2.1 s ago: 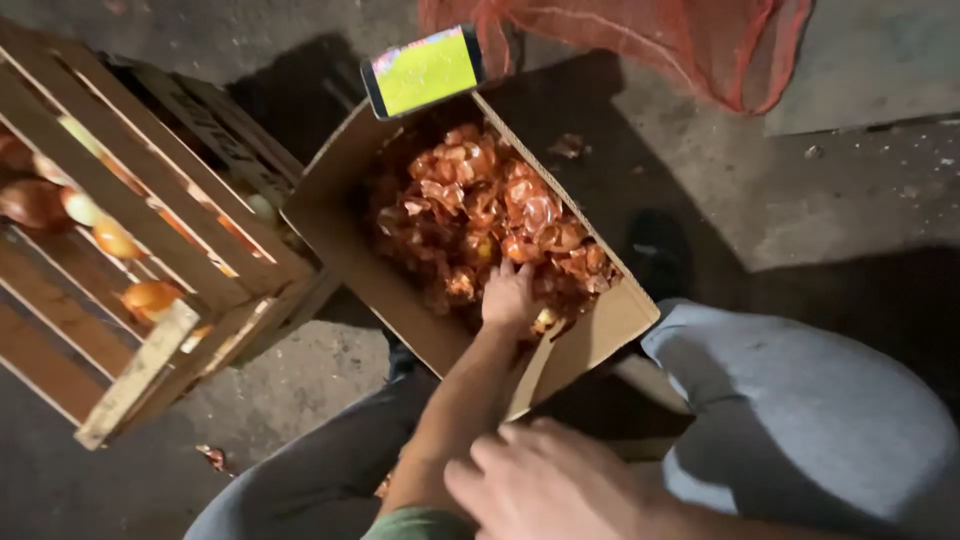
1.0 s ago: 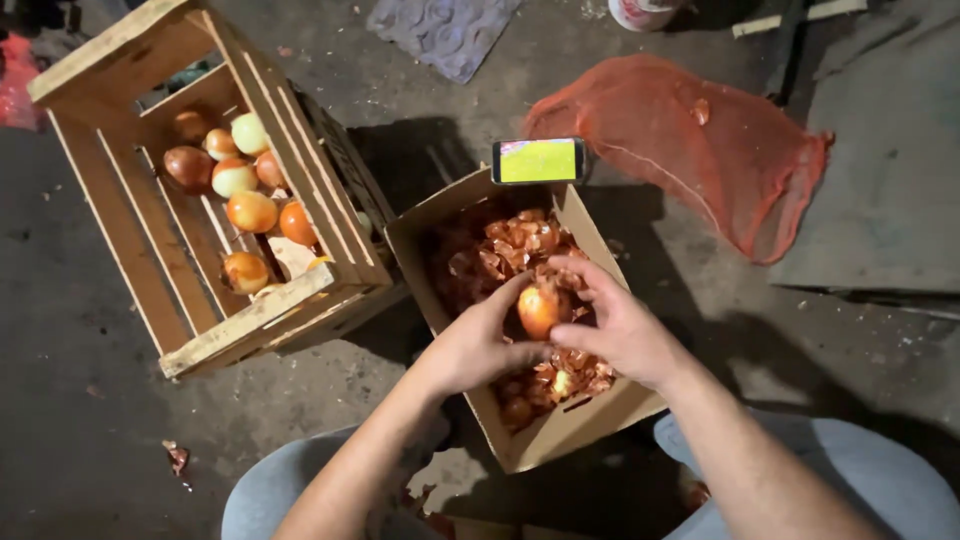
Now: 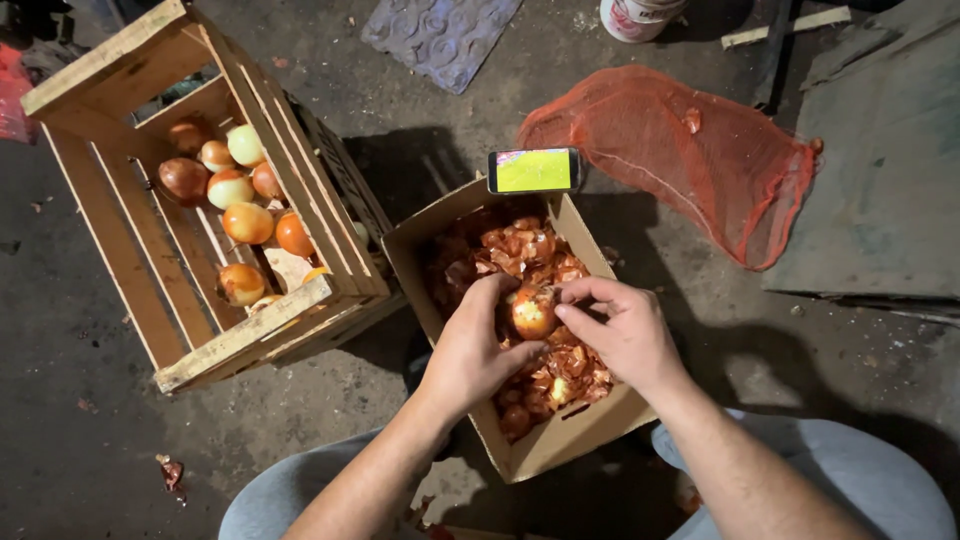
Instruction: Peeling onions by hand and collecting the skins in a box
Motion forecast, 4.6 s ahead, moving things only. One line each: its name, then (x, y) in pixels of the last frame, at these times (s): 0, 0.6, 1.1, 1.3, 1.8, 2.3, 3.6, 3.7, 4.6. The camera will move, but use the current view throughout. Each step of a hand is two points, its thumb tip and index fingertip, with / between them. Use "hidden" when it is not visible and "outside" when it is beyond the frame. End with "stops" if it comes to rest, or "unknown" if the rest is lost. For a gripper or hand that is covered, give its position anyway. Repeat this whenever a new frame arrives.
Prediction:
left hand: (545, 350)/(514, 283) (547, 356)/(524, 292) (551, 350)/(526, 280) (554, 354)/(537, 280) (544, 350)/(526, 278) (550, 349)/(534, 291) (542, 353)/(526, 298) (542, 355)/(527, 303) (544, 337)/(529, 294)
right hand: (561, 312)/(560, 300) (565, 307)/(569, 309) (556, 310)/(563, 291) (569, 300)/(575, 295) (576, 303)/(561, 272) (566, 324)/(561, 311) stops

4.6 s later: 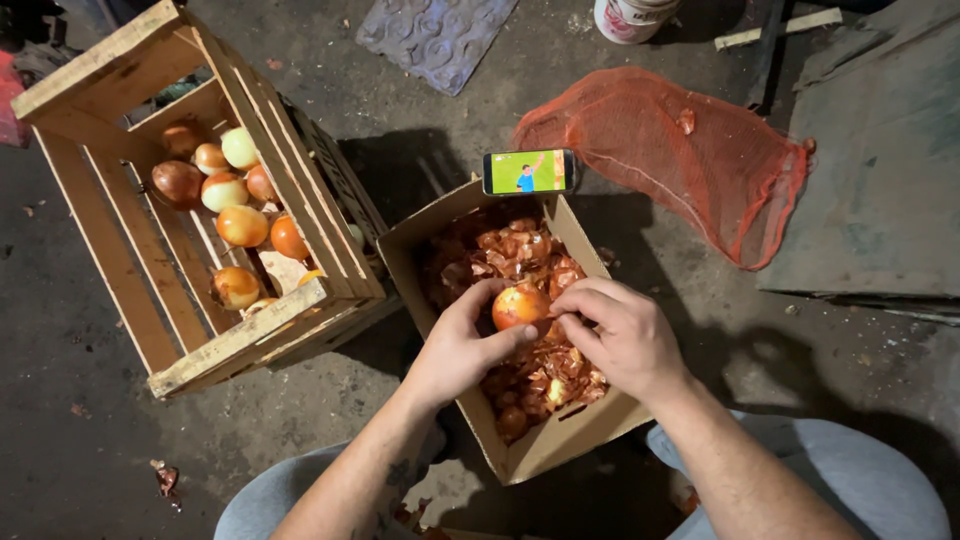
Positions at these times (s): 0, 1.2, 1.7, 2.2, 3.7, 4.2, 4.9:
yellow-orange onion: (521, 310) (530, 304) (550, 299) (545, 301) (555, 304) stops
left hand: (538, 339)/(522, 296) (516, 293)/(523, 274) (547, 343)/(528, 278) (507, 312)/(511, 288) (523, 321)/(520, 282) (497, 306)/(494, 297) (513, 309)/(503, 299)
right hand: (563, 319)/(557, 315) (539, 353)/(544, 270) (532, 336)/(557, 260) (536, 342)/(559, 270) (543, 346)/(557, 273) (543, 346)/(561, 273) (537, 354)/(571, 272)

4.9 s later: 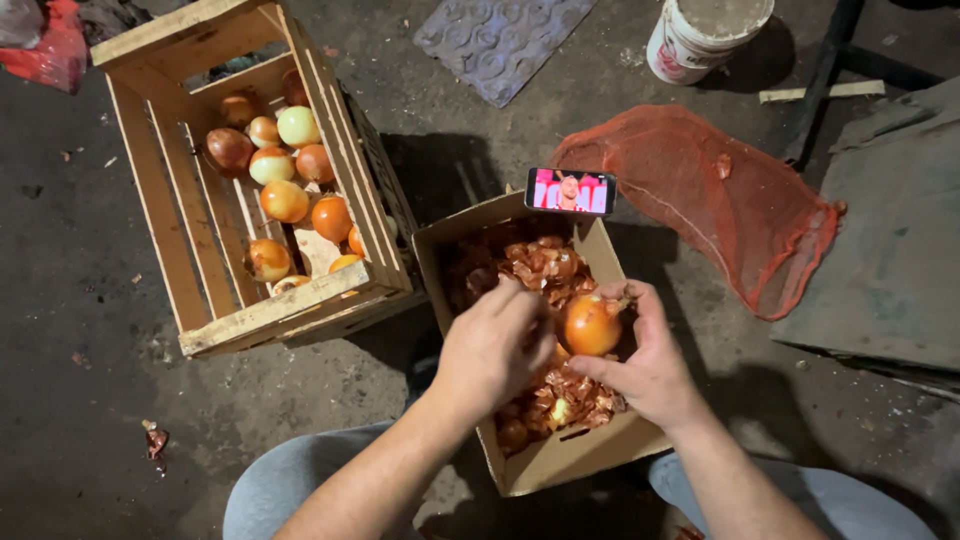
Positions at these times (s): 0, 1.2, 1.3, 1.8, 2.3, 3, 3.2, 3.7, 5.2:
left hand: (550, 324)/(543, 312) (521, 324)/(514, 317) (516, 327)/(530, 308) (528, 329)/(536, 270) (582, 365)/(575, 299) (563, 333)/(558, 319) (554, 324)/(544, 308) (529, 306)/(525, 299) (567, 327)/(562, 309)
right hand: (563, 371)/(605, 295) (578, 364)/(612, 287) (578, 363)/(608, 286) (571, 352)/(607, 285) (586, 343)/(599, 297) (578, 367)/(582, 301) (575, 370)/(580, 305) (596, 357)/(606, 281) (614, 325)/(613, 279)

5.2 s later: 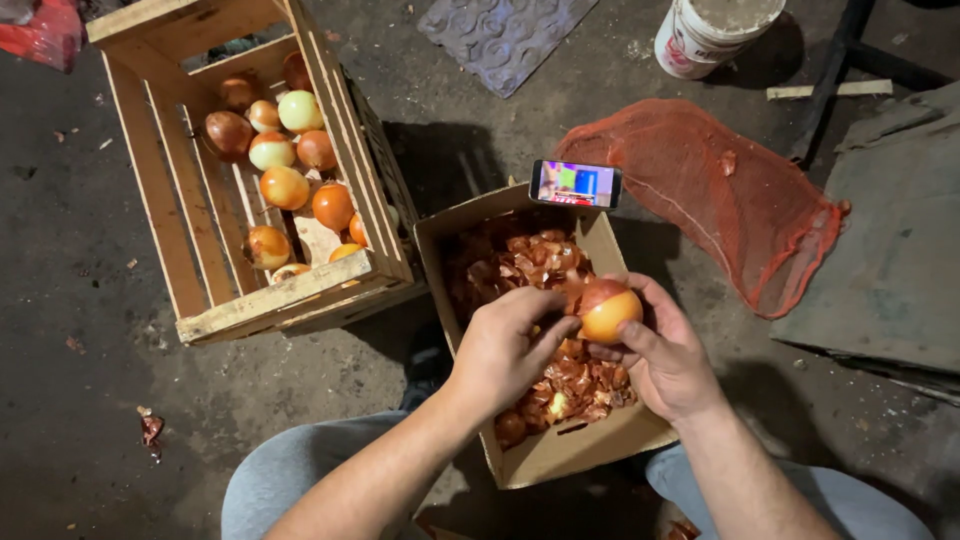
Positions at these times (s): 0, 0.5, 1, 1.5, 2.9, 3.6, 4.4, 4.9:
left hand: (573, 323)/(568, 305) (547, 309)/(540, 297) (500, 348)/(506, 329) (558, 311)/(552, 316) (489, 331)/(494, 318) (559, 324)/(566, 293) (574, 332)/(555, 319) (565, 323)/(563, 314)
right hand: (619, 322)/(618, 275) (615, 330)/(609, 287) (648, 300)/(613, 275) (612, 307)/(612, 268) (671, 283)/(598, 295) (631, 307)/(601, 290) (634, 315)/(605, 294) (615, 310)/(611, 283)

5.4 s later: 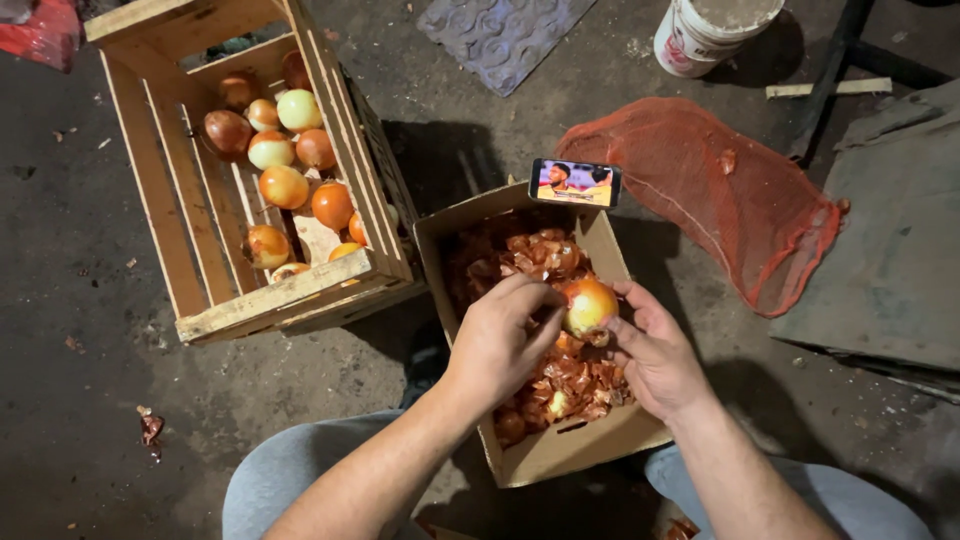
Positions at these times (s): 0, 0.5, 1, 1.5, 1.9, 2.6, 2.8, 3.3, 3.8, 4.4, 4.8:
yellow-orange onion: (588, 306) (606, 318) (600, 304) (603, 304) (608, 301) (366, 203) (324, 214) stops
left hand: (561, 313)/(559, 307) (520, 300)/(511, 289) (573, 317)/(581, 272) (581, 334)/(583, 324) (555, 299)/(557, 300) (570, 458)/(546, 437) (556, 446)/(545, 454) (528, 380)/(521, 368) (544, 335)/(547, 317) (554, 342)/(551, 312) (551, 378)/(548, 345)
right hand: (604, 315)/(608, 285) (637, 313)/(611, 288) (626, 303)/(601, 273) (599, 323)/(618, 280) (596, 322)/(630, 275) (555, 360)/(553, 277) (649, 349)/(694, 261) (718, 410)/(798, 309) (768, 436)/(809, 329) (749, 334)/(776, 269) (762, 287)/(791, 233)

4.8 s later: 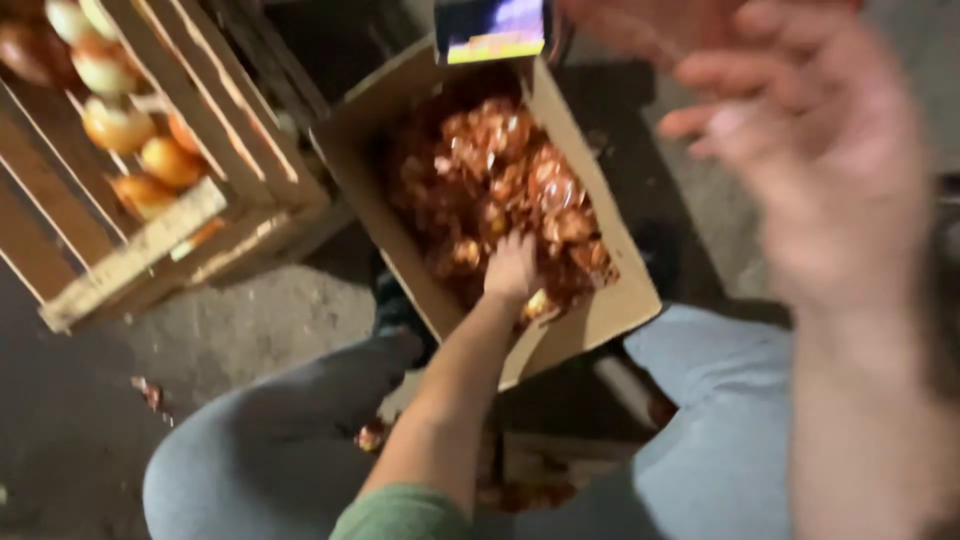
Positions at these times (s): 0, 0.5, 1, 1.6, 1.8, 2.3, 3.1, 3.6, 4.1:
reddish-brown onion: hidden hidden (512, 267) (497, 238) (494, 251) (490, 221) (522, 222) (510, 212) (500, 220)
left hand: (538, 274)/(529, 239) (530, 233)/(525, 207) (510, 234)/(516, 242) (520, 302)/(487, 205) (520, 300)/(488, 177) (490, 215)/(463, 214) (469, 273)/(476, 169) (508, 263)/(492, 174) (493, 247)/(479, 174)
right hand: (715, 127)/(757, 16) (733, 204)/(752, 73) (549, 275)/(547, 215) (533, 230)/(526, 200) (556, 219)/(540, 198) (493, 294)/(521, 189) (557, 197)/(554, 180) (546, 202)/(547, 170) (510, 257)/(507, 176)

